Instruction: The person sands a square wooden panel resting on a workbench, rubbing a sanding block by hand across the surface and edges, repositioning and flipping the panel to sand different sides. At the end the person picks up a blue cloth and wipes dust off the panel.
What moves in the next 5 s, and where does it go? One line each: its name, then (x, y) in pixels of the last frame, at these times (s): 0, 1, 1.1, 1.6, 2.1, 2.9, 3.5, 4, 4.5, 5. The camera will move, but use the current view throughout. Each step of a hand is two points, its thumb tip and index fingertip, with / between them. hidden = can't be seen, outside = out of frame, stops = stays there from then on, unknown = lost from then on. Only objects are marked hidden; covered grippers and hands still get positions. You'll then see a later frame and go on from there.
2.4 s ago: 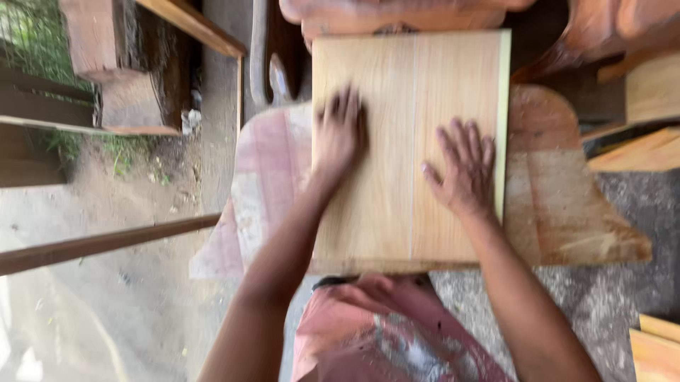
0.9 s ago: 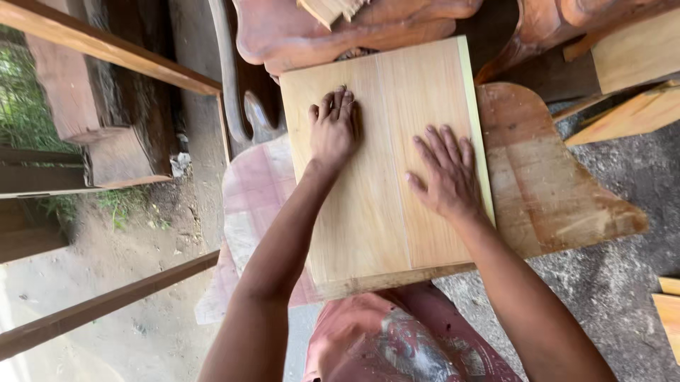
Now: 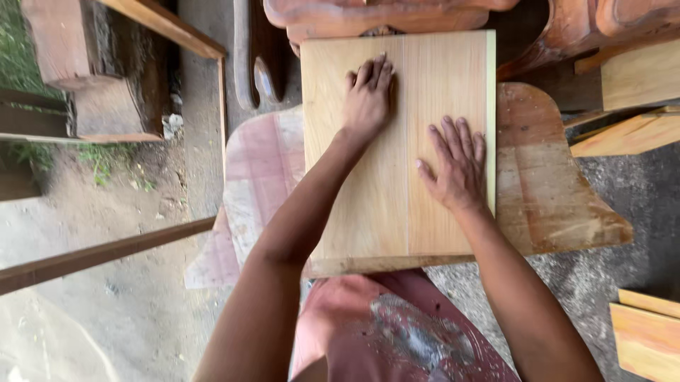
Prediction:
reddish folded sandpaper: (382, 64) (391, 138) (392, 145) (366, 224) (387, 202) (395, 131) (398, 76) (385, 167) (388, 187) (392, 187)
right hand: (419, 161)/(433, 124) (416, 164)/(431, 128) (416, 159)/(430, 125) (413, 158)/(418, 120) (421, 164)/(425, 129) (424, 158)/(428, 124) (428, 162)/(432, 127) stops

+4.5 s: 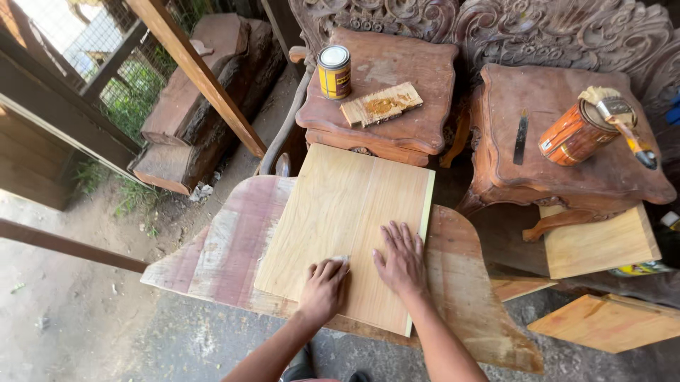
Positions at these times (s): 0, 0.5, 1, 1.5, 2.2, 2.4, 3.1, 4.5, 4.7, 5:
reddish folded sandpaper: (339, 263) (342, 264) (377, 179) (349, 272) (395, 229) (394, 176) (365, 239) (385, 183) hidden hidden
left hand: (343, 279)/(348, 256) (350, 275)/(356, 255) (383, 194)/(387, 181) (338, 263)/(344, 265) (336, 240)/(307, 222) (336, 240)/(307, 224) (335, 245)/(308, 228) (333, 238)/(307, 221) stops
right hand: (375, 250)/(385, 225) (376, 253)/(385, 229) (384, 259)/(390, 233) (384, 252)/(383, 232) (393, 226)/(393, 209) (389, 188)/(392, 174) (368, 232)/(365, 220) (375, 204)/(373, 195) (377, 206)/(376, 194) (376, 210)/(374, 197)

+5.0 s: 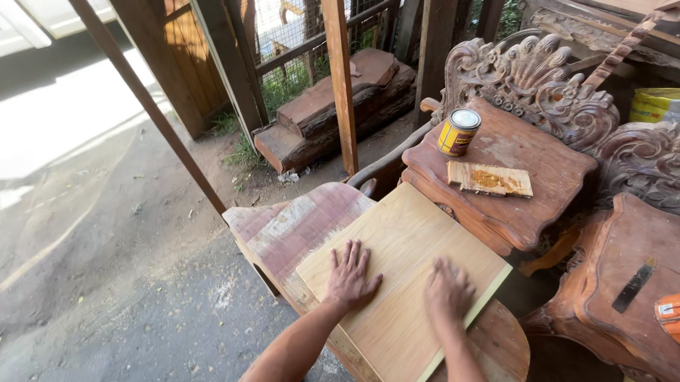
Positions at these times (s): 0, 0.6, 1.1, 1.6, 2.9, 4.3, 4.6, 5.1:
reddish folded sandpaper: hidden hidden hidden hidden hidden (435, 296) (444, 301) (460, 308)
right hand: (434, 274)/(438, 262) (436, 273)/(439, 263) (437, 271)/(444, 258) (423, 282)/(423, 270) (428, 263)/(429, 259) (443, 284)/(444, 276) (465, 282)/(466, 276) (465, 293)/(468, 285)

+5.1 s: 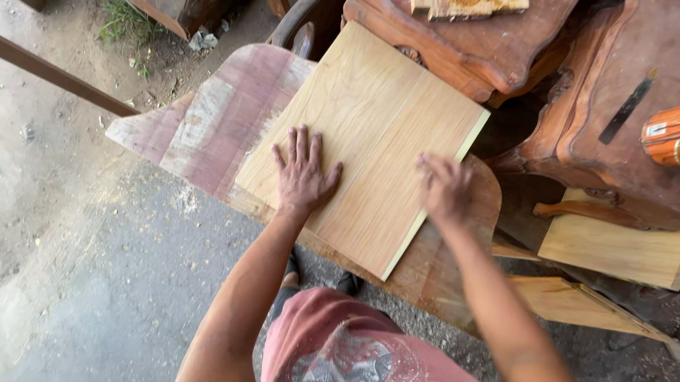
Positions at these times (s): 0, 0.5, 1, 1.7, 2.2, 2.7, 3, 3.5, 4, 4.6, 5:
square light wooden panel: (363, 146) (363, 146) (363, 146) (370, 150) (345, 211) (339, 263) (411, 259) (310, 158) (332, 189) (340, 196) (348, 211)
reddish folded sandpaper: (430, 166) (476, 113) (464, 146) (400, 273) (389, 336) outside outside (365, 319) (402, 309) (424, 317) (444, 335)
left hand: (340, 164)/(314, 134) (338, 162)/(313, 133) (338, 162)/(312, 132) (304, 176)/(271, 141) (280, 295)/(294, 252) (285, 294)/(309, 278) (358, 189)/(360, 180) (225, 117)/(218, 125) (230, 211)/(207, 186) (246, 232)/(242, 233) (260, 255)/(260, 249)
right hand: (435, 148)/(438, 137) (457, 131)/(458, 123) (454, 145)/(460, 134) (396, 277)/(406, 261) (403, 331)/(396, 321) outside outside (391, 328)/(384, 302) (420, 309)/(417, 296) (451, 327)/(447, 315) (465, 343)/(461, 328)

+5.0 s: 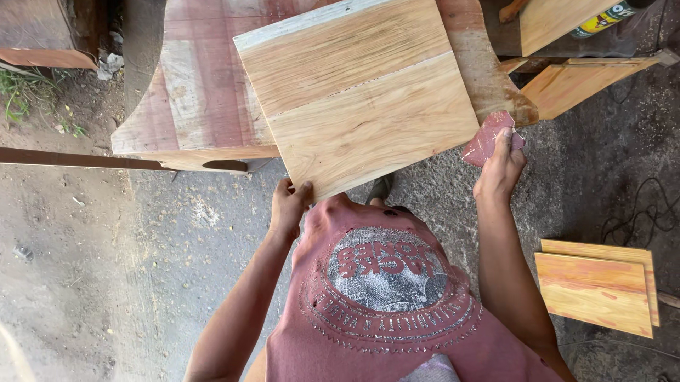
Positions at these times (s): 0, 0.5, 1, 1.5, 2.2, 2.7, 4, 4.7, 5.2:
square light wooden panel: (356, 93) (364, 90) (371, 99) (366, 102) (361, 93) (358, 96) (372, 77) (365, 91) (365, 91)
reddish folded sandpaper: (491, 139) (488, 117) (476, 139) (471, 141) (429, 153) (386, 154) (484, 133) (365, 156) (361, 156)
left hand: (307, 182)/(303, 181) (313, 171)/(312, 171) (306, 162)/(311, 170) (301, 155)/(305, 166) (313, 187)/(313, 191) (320, 202)/(318, 186) (334, 169)/(321, 148) (338, 95)/(334, 80) (341, 98)/(338, 75)
right hand: (512, 130)/(500, 125) (469, 119)/(475, 99) (440, 151)/(434, 141) (434, 159)/(419, 144) (406, 169)/(402, 146) (370, 173)/(359, 159) (454, 134)/(455, 115) (347, 157)/(349, 141) (354, 151)/(360, 136)

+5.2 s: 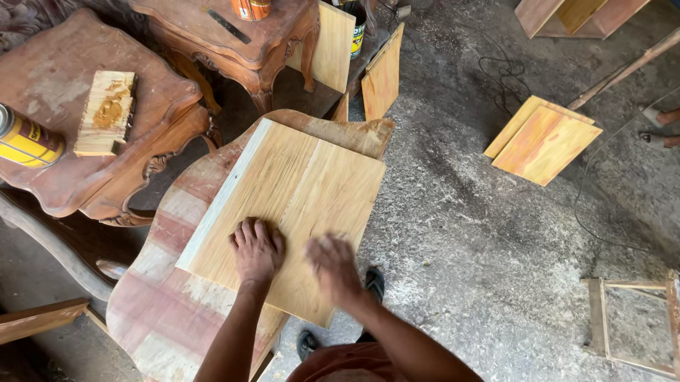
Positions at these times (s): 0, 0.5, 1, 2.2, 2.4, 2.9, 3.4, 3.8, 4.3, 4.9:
reddish folded sandpaper: (327, 247) (327, 243) (334, 230) (335, 219) (342, 206) (363, 175) (364, 169) (368, 166) (357, 180) (326, 237)
right hand: (320, 249)/(313, 238) (321, 243)/(313, 232) (330, 232)/(314, 223) (326, 226)/(323, 208) (333, 211)/(323, 201) (343, 198)/(334, 183) (345, 188)/(341, 172) (344, 183)/(343, 170) (336, 193)/(338, 176) (324, 233)/(317, 216)

